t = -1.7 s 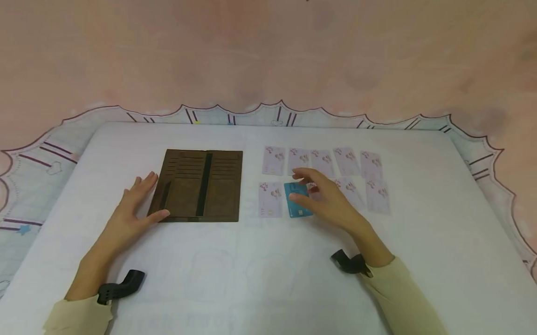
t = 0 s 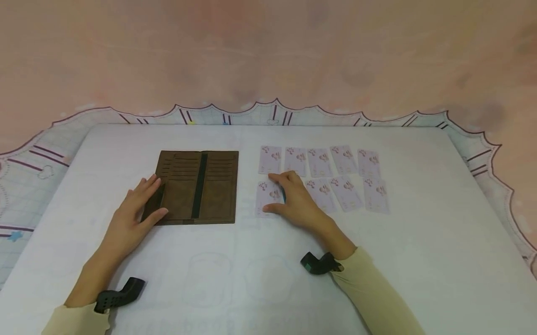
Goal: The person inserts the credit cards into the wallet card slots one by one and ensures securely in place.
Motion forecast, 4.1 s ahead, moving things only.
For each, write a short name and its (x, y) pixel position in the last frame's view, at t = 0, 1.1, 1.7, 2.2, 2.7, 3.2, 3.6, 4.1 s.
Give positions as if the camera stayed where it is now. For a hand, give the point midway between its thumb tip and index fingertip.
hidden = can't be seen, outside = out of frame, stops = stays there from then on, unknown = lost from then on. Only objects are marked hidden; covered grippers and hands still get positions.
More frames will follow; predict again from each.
brown leather wallet: (194, 187) (194, 187) (194, 188) (194, 190) (202, 201) (205, 206) stops
lilac floral card: (268, 199) (255, 187) (223, 174) (213, 172) (206, 170) (201, 168) (196, 172) (195, 178)
right hand: (261, 191) (244, 176) (218, 160) (210, 158) (203, 156) (199, 153) (195, 159) (194, 166)

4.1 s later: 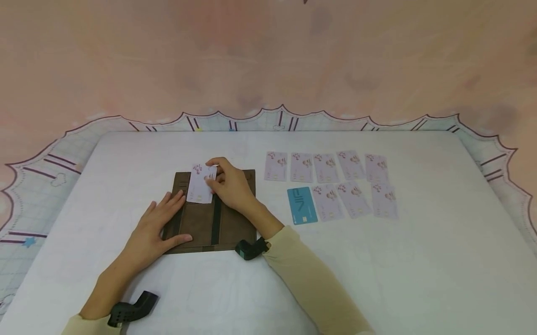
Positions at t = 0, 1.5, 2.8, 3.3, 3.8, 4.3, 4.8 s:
lilac floral card: (201, 184) (200, 198) (197, 200) (195, 202) (194, 203) (196, 203) (200, 202)
right hand: (200, 172) (199, 188) (197, 197) (197, 203) (197, 203) (198, 203) (199, 193)

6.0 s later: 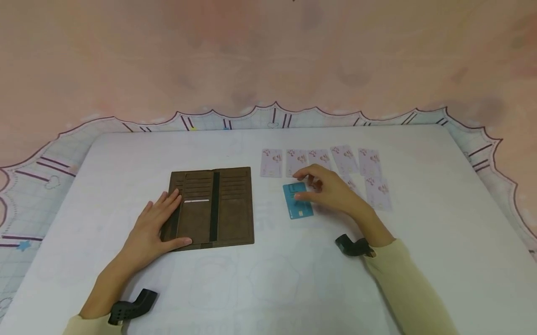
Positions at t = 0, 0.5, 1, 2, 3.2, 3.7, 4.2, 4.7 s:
blue VIP card: (298, 200) (298, 200) (298, 201) (297, 195) (242, 174) (220, 167) (203, 170) (201, 176)
right hand: (289, 188) (290, 192) (289, 195) (286, 188) (240, 160) (219, 154) (202, 157) (201, 164)

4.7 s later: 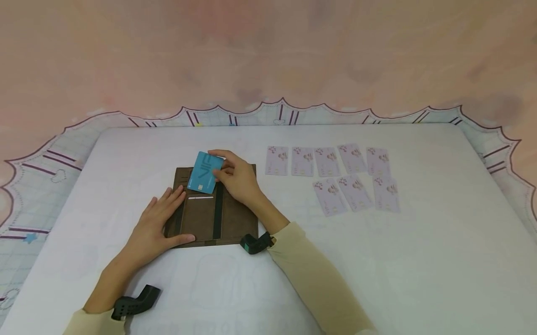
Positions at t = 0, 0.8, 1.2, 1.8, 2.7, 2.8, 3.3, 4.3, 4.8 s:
blue VIP card: (206, 173) (208, 174) (209, 174) (204, 178) (200, 186) (200, 187) (200, 187) (199, 193) (200, 194)
right hand: (206, 161) (209, 162) (210, 162) (205, 167) (198, 177) (197, 179) (198, 180) (197, 188) (199, 188)

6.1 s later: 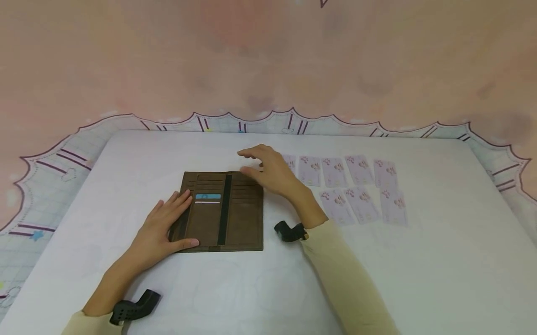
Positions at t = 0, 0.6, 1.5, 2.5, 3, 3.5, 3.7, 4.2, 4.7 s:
lilac floral card: (289, 165) (289, 165) (286, 167) (274, 156) (239, 157) (220, 164) (218, 167) (217, 173) (214, 175)
right hand: (234, 162) (271, 162) (276, 164) (270, 146) (239, 146) (219, 155) (217, 157) (216, 162) (213, 165)

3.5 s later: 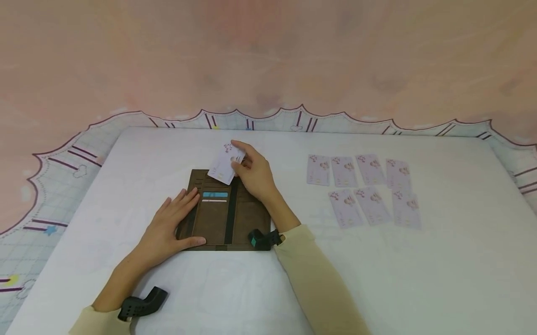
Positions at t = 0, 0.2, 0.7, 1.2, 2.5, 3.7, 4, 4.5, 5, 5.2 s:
lilac floral card: (227, 163) (224, 166) (223, 172) (220, 174) (217, 182) (216, 183) (216, 184) (215, 186) stops
right hand: (226, 153) (224, 155) (223, 160) (220, 163) (214, 172) (215, 174) (214, 176) (213, 181) stops

